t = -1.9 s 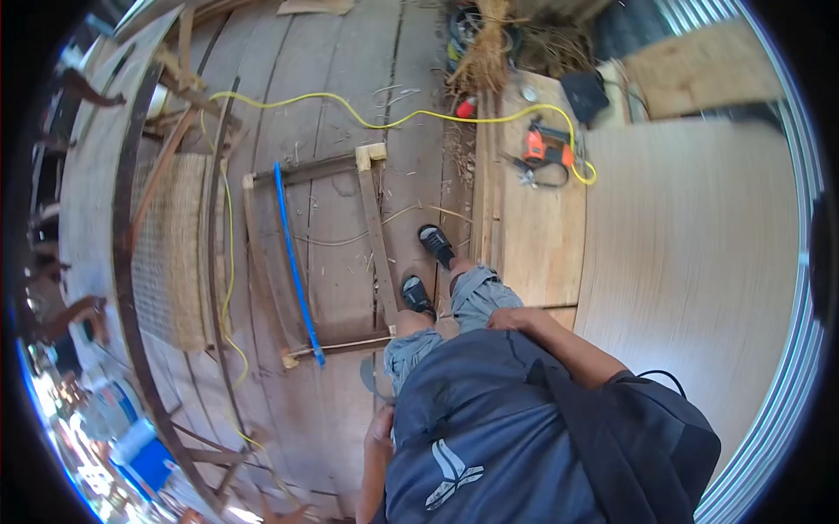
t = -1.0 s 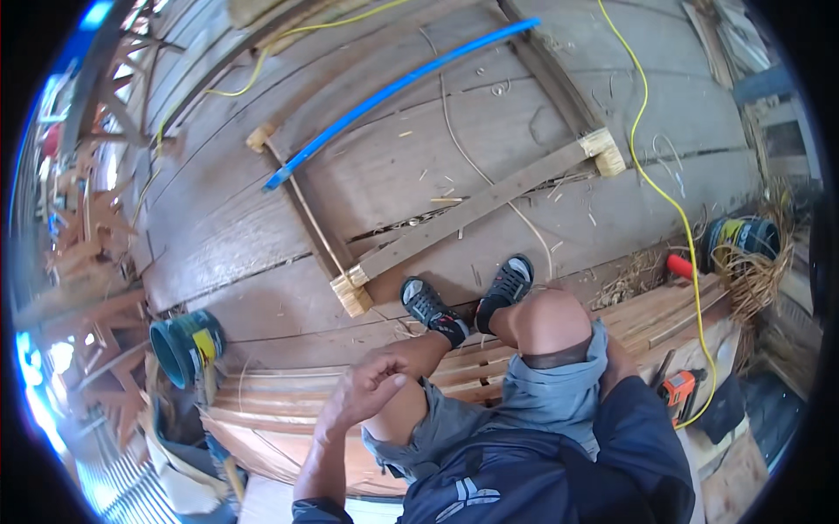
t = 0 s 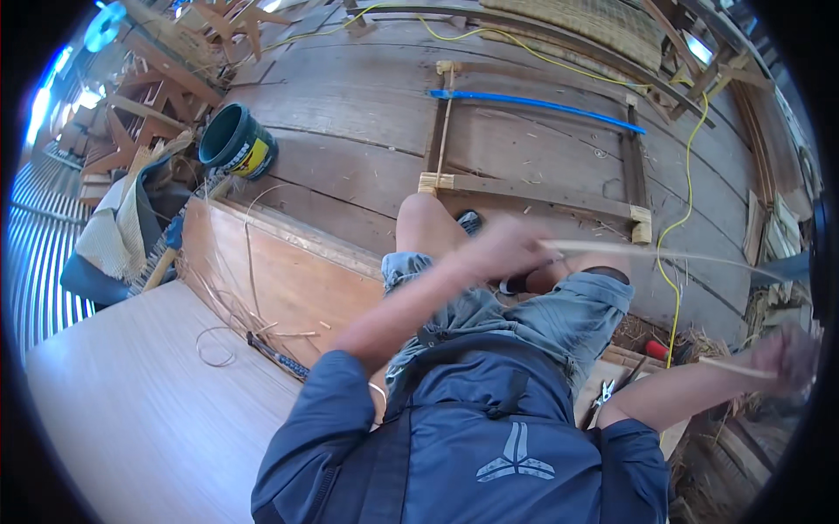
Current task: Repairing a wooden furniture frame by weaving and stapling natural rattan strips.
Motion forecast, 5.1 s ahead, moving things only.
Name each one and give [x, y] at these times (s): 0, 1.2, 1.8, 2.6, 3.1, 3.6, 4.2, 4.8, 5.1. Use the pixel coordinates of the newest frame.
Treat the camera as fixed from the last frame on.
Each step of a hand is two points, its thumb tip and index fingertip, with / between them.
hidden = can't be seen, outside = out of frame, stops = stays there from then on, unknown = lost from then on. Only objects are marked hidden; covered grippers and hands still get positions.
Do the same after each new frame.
hammer with dark wrapped handle: [281, 359] [281, 359] [281, 359] [281, 359] [282, 356] [269, 335] [494, 236] [492, 230] [521, 221]
thin rattan strip: [642, 250] [351, 378] [351, 378] [351, 378] [351, 378] hidden hidden hidden hidden
curved rattan strip: [249, 242] [249, 242] [249, 242] [249, 242] [249, 242] [249, 242] [249, 242] [219, 328] [183, 350]
loose rattan scraps: [236, 312] [236, 312] [231, 304] [226, 298] [264, 321] stops
left hand: [555, 255]/[554, 247] [233, 311]/[235, 316] [268, 262]/[270, 256] [254, 309]/[247, 309] [309, 366]/[298, 368] [302, 346]/[299, 335] [303, 253]/[267, 243] [194, 331]/[194, 331] [191, 349]/[194, 353]

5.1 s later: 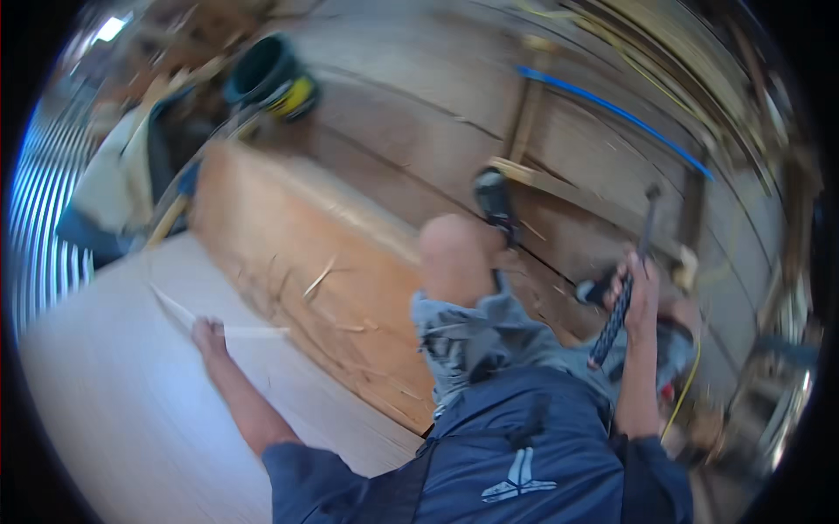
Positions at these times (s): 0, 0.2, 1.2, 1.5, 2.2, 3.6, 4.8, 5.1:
hammer with dark wrapped handle: [627, 282] [721, 320] [583, 443] [572, 457] stops
left hand: [200, 319]/[202, 323] [246, 301]/[237, 300] [563, 257]/[565, 249] [532, 281]/[530, 274] [532, 275]/[528, 268] [639, 325]/[638, 316] [656, 331]/[653, 320] [666, 358]/[662, 348]
right hand: [635, 255]/[629, 249] [728, 308]/[713, 297] [585, 445]/[585, 445] [617, 459]/[621, 461] [667, 409]/[672, 408] [712, 414]/[713, 412] [713, 448]/[714, 446] [700, 452]/[701, 447]

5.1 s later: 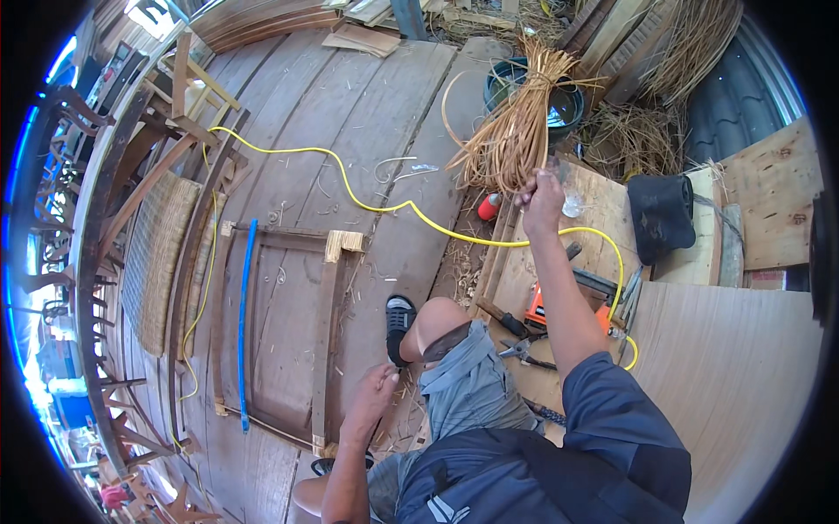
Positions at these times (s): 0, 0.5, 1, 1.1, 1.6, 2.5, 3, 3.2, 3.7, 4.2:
long rattan strip: [531, 177] [434, 273] [379, 316] [311, 323] [319, 395] [232, 416] [302, 467] [231, 487] [288, 428] [317, 499]
left hand: [394, 377]/[391, 368] [378, 357]/[393, 354] [287, 469]/[286, 463] [268, 507]/[266, 507] outside outside [308, 493]/[307, 490] [264, 496]/[265, 497] [293, 445]/[289, 446] [339, 453]/[339, 452]
right hand: [541, 170]/[533, 173] [382, 412]/[372, 413] [422, 255]/[415, 257] [431, 222]/[429, 217] [346, 276]/[341, 274] [279, 403]/[275, 412] [297, 445]/[304, 452] [318, 416]/[322, 417] [332, 426]/[337, 424] [333, 425]/[337, 422]

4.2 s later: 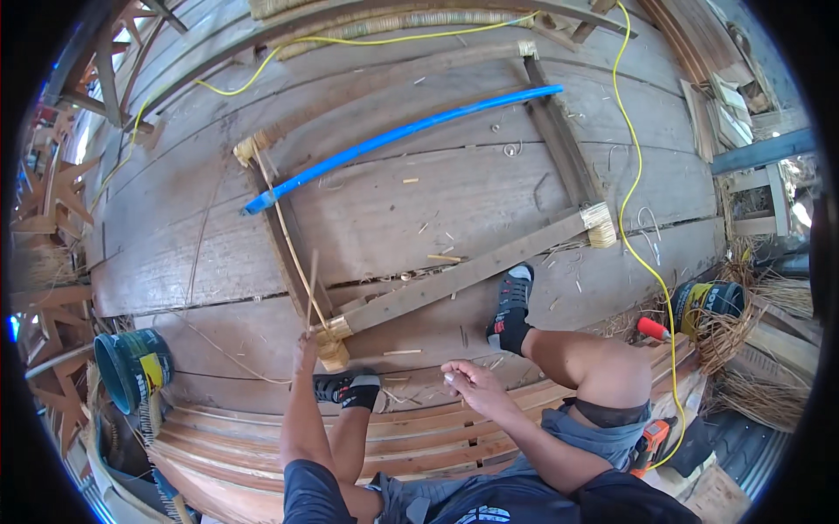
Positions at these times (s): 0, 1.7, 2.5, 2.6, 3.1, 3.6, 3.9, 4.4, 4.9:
wooden furniture frame: [433, 170] [433, 170] [433, 170] [433, 170] [433, 170] [433, 170] [433, 170] [461, 204] [452, 207]
blue plastic pipe: [400, 131] [400, 131] [400, 131] [400, 131] [400, 131] [400, 131] [400, 131] [419, 149] [427, 168]
long rattan strip: [229, 356] hidden hidden hidden hidden hidden hidden [239, 331] [239, 331]
left hand: [311, 335]/[309, 331] outside [378, 368]/[361, 366] [392, 355]/[374, 354] [407, 331]/[389, 325] [407, 411]/[388, 404] [460, 464]/[448, 454] [369, 321]/[362, 322] [342, 288]/[342, 285]
right hand: [448, 376]/[444, 371] [490, 364]/[492, 367] [657, 403]/[659, 395] [691, 406]/[693, 398] [704, 449]/[703, 441] [643, 436]/[652, 429] [641, 436]/[652, 429] [648, 430]/[651, 424] [492, 342]/[500, 333]

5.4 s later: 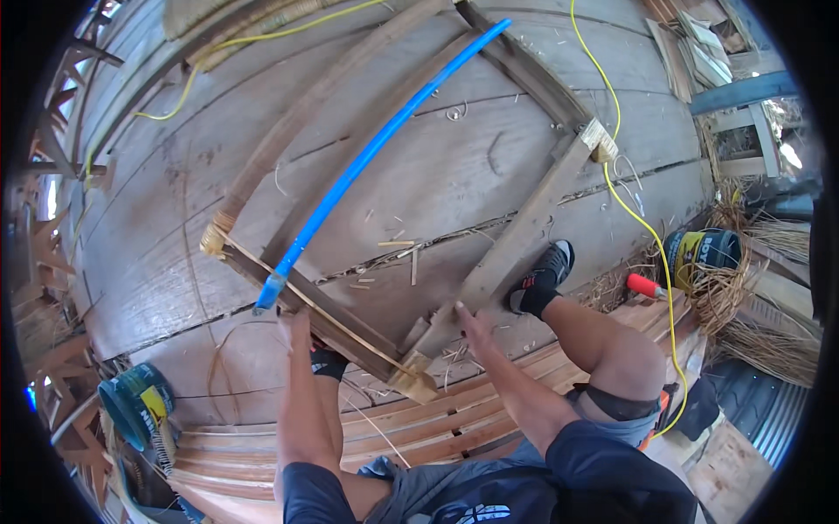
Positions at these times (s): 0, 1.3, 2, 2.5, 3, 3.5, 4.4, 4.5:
wooden furniture frame: [413, 196] [416, 217] [415, 222] [411, 224] [413, 229] [412, 227] [405, 245] [407, 241]
blue plastic pipe: [367, 151] [393, 200] [371, 208] [371, 202] [375, 202] [380, 194] [364, 218] [364, 217]
left hand: [305, 308]/[299, 304] [329, 373]/[311, 368] [291, 359]/[302, 354] [299, 344]/[304, 348] [298, 349]/[302, 350] [295, 353]/[301, 357] [296, 352]/[305, 351] [297, 350]/[305, 349]
right hand: [459, 305]/[460, 304] [388, 413]/[384, 382] [391, 414]/[388, 378] [388, 419]/[382, 383] [334, 285]/[337, 292] [324, 277]/[325, 278] [334, 318]/[338, 319] [335, 321]/[339, 323]

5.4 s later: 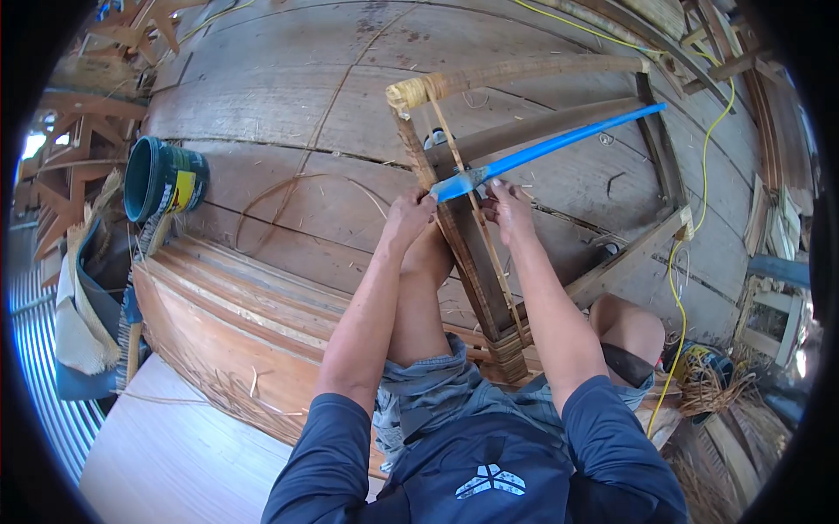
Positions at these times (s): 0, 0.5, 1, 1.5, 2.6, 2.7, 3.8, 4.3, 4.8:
blue plastic pipe: [551, 144] [542, 152] stops
loose rattan scraps: [236, 393] [236, 393] [236, 393] [236, 393] [250, 421] [241, 418] [246, 415] [250, 408] [240, 384]
left hand: [432, 197]/[430, 201] [371, 226]/[376, 230] [427, 284]/[429, 285] [298, 331]/[299, 327] [264, 403]/[261, 400] [269, 400]/[265, 399] [284, 391]/[284, 392] [251, 389]/[244, 399] [213, 385]/[212, 388]
right hand: [495, 181]/[494, 188] [543, 211]/[541, 211] [546, 227]/[545, 224] [550, 220]/[550, 218] [547, 229]/[545, 224] [550, 231]/[548, 227] [496, 302]/[505, 273] [504, 294]/[507, 266] [512, 292]/[517, 273]

